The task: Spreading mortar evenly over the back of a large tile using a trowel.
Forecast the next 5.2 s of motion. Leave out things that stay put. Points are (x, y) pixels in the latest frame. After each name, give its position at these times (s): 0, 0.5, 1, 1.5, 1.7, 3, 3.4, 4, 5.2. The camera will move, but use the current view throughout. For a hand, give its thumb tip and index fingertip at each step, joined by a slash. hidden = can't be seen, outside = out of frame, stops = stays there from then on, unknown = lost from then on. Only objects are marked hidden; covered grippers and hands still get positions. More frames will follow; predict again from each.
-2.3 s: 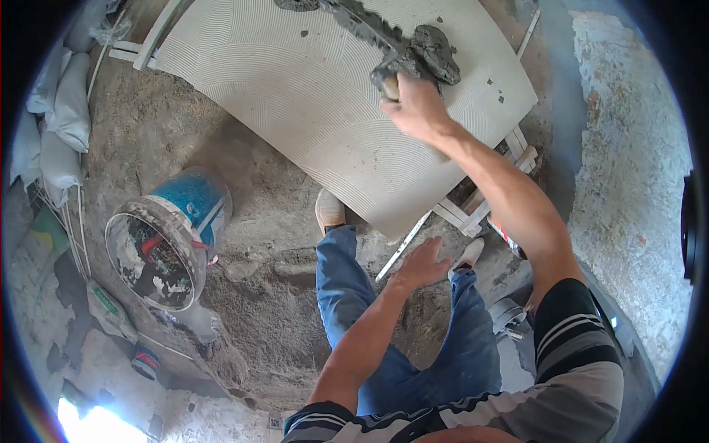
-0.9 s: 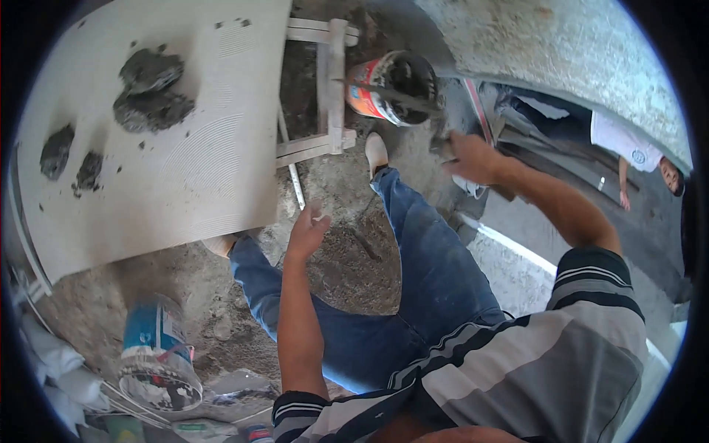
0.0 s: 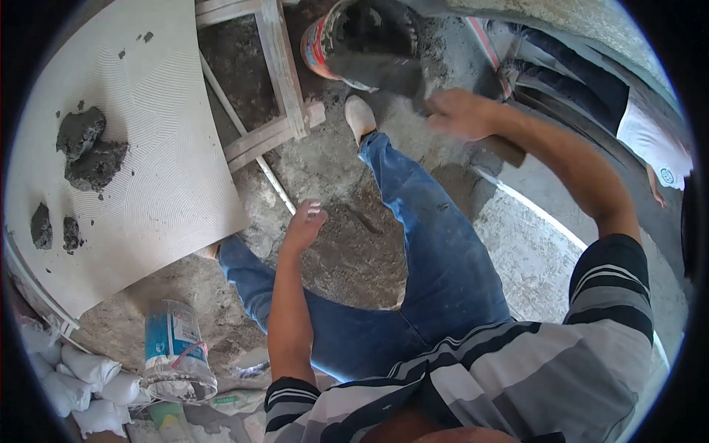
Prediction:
wooden-handled trowel: (419, 94) (400, 16) (380, 36) (393, 63) (401, 45) (380, 68) (409, 66) (63, 223) (388, 49)
left hand: (326, 213)/(320, 203) (329, 216)/(322, 206) (326, 219)/(320, 211) (323, 210)/(316, 203) (319, 212)/(312, 205) (316, 209)/(309, 200) (315, 211)/(306, 199) (277, 236)/(269, 219) (315, 225)/(311, 216)
right hand: (434, 124)/(444, 111) (436, 37)/(440, 28) (413, 52)/(407, 45) (408, 83)/(411, 81) (430, 65)/(434, 58) (373, 87)/(374, 90) (419, 97)/(413, 88) (83, 230)/(86, 216) (419, 75)/(416, 69)

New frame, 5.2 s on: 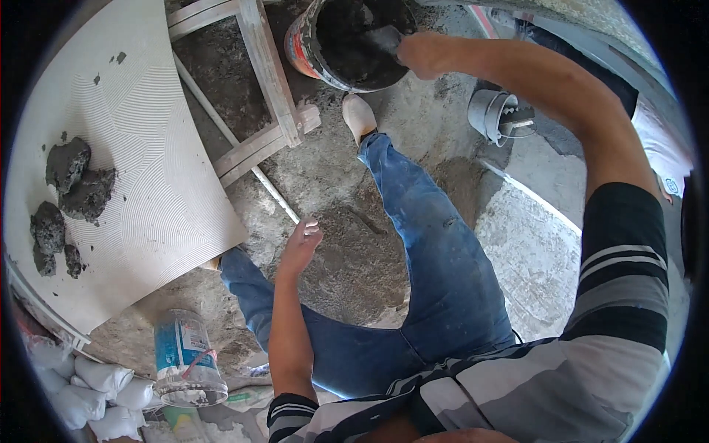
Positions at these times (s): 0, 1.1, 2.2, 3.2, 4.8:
wooden-handled trowel: (392, 42) (376, 60) (114, 209) (437, 130) hidden
left hand: (319, 233)/(315, 222) (321, 215)/(314, 207) (291, 241)/(283, 225) (348, 247)/(337, 237) (268, 384)/(269, 379)
right hand: (428, 71)/(425, 64) (378, 79)/(382, 81) (137, 222)/(142, 208) (447, 149)/(449, 134) unknown

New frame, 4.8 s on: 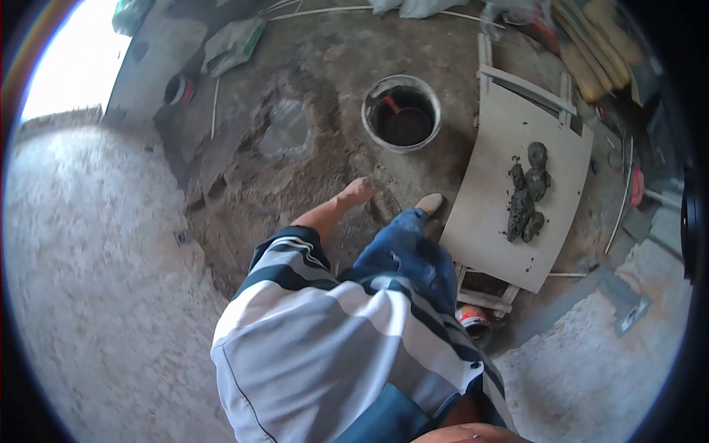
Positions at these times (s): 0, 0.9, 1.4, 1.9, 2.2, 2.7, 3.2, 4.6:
wooden-handled trowel: hidden (502, 264) (482, 265) (465, 265) (426, 268) (495, 214) (499, 211) (514, 231)
left hand: (380, 195)/(377, 195) (317, 152)/(317, 156) (267, 152)/(263, 156) (337, 96)/(340, 97) (384, 73)/(385, 74) (484, 36)/(495, 28) (545, 92)/(552, 93) (545, 103)/(555, 98)
right hand: (511, 364)/(514, 363) (496, 289)/(500, 292) (484, 213)/(493, 208) (446, 281)/(452, 286) (413, 277)/(411, 283) (466, 239)/(462, 242) (493, 202)/(487, 209) (504, 219)/(506, 225)

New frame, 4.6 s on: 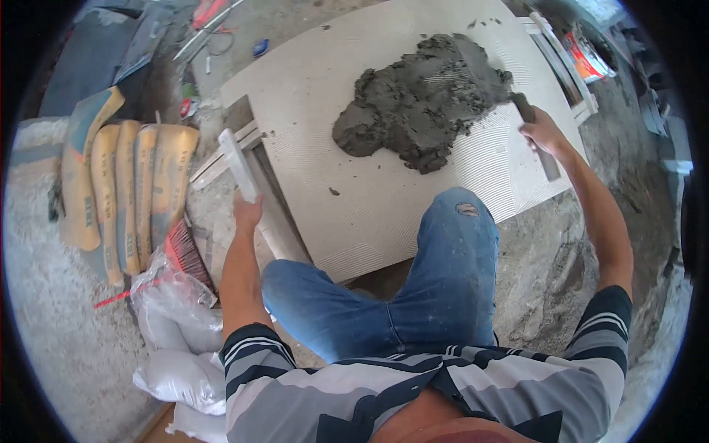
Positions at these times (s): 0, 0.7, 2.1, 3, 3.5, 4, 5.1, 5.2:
wooden-handled trowel: (514, 95) (474, 78) (413, 138) (401, 185) (405, 74) (391, 164) (317, 78) (304, 84)
left hand: (260, 198)/(238, 191) (263, 191)/(234, 197) (255, 181)/(241, 194) (246, 175)/(236, 182) stops
right hand: (517, 128)/(515, 116) (486, 97)/(488, 85) (428, 145)/(427, 132) (419, 182)/(428, 170) (413, 73)/(426, 77) (409, 168)/(424, 166) (327, 76)/(333, 91) (312, 84)/(324, 99)

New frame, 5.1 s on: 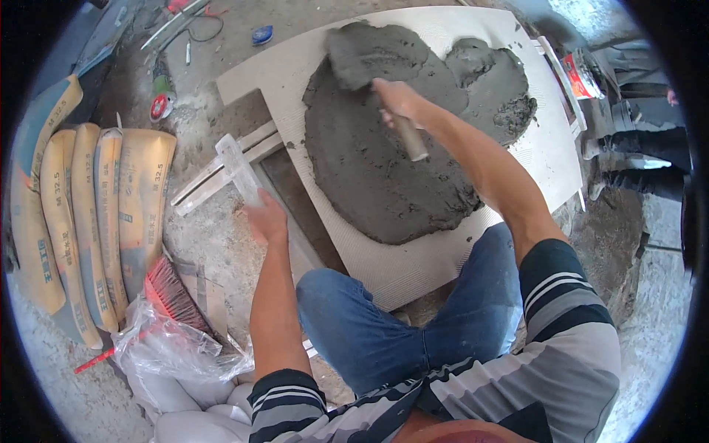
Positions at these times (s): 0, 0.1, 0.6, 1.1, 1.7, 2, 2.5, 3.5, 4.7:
wooden-handled trowel: (366, 81) (351, 86) (394, 86) (372, 75) (371, 24) (402, 52) (373, 95) (312, 52) (268, 66)
right hand: (380, 80)/(383, 99) (362, 88)/(375, 108) (402, 87)/(418, 99) (379, 74)/(402, 78) (382, 24)/(396, 35) (404, 51)/(409, 69) (378, 101)/(399, 96) (314, 49)/(347, 55) (285, 61)/(306, 52)

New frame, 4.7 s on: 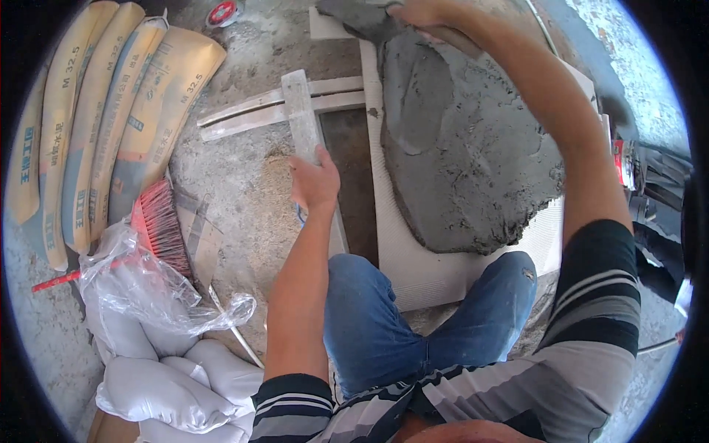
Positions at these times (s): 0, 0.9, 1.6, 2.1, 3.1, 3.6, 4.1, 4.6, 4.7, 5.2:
wooden-handled trowel: (384, 20) (533, 130) (548, 145) (524, 234) (466, 275) (557, 245) (479, 265) (499, 181) (519, 161) (572, 230)
left hand: (322, 151)/(298, 164) (314, 141)/(286, 153) (311, 139)/(282, 151) (316, 136)/(284, 150) (296, 135)/(275, 132) (311, 131)/(285, 147) stops
right hand: (407, 25)/(430, 28) (538, 139)/(546, 146) (553, 147)/(546, 159) (529, 254)/(535, 247) (477, 306)/(483, 294) (549, 257)/(554, 258) (493, 274)/(492, 281) (501, 208)/(516, 200) (517, 183)/(530, 179) (572, 234)/(563, 247)

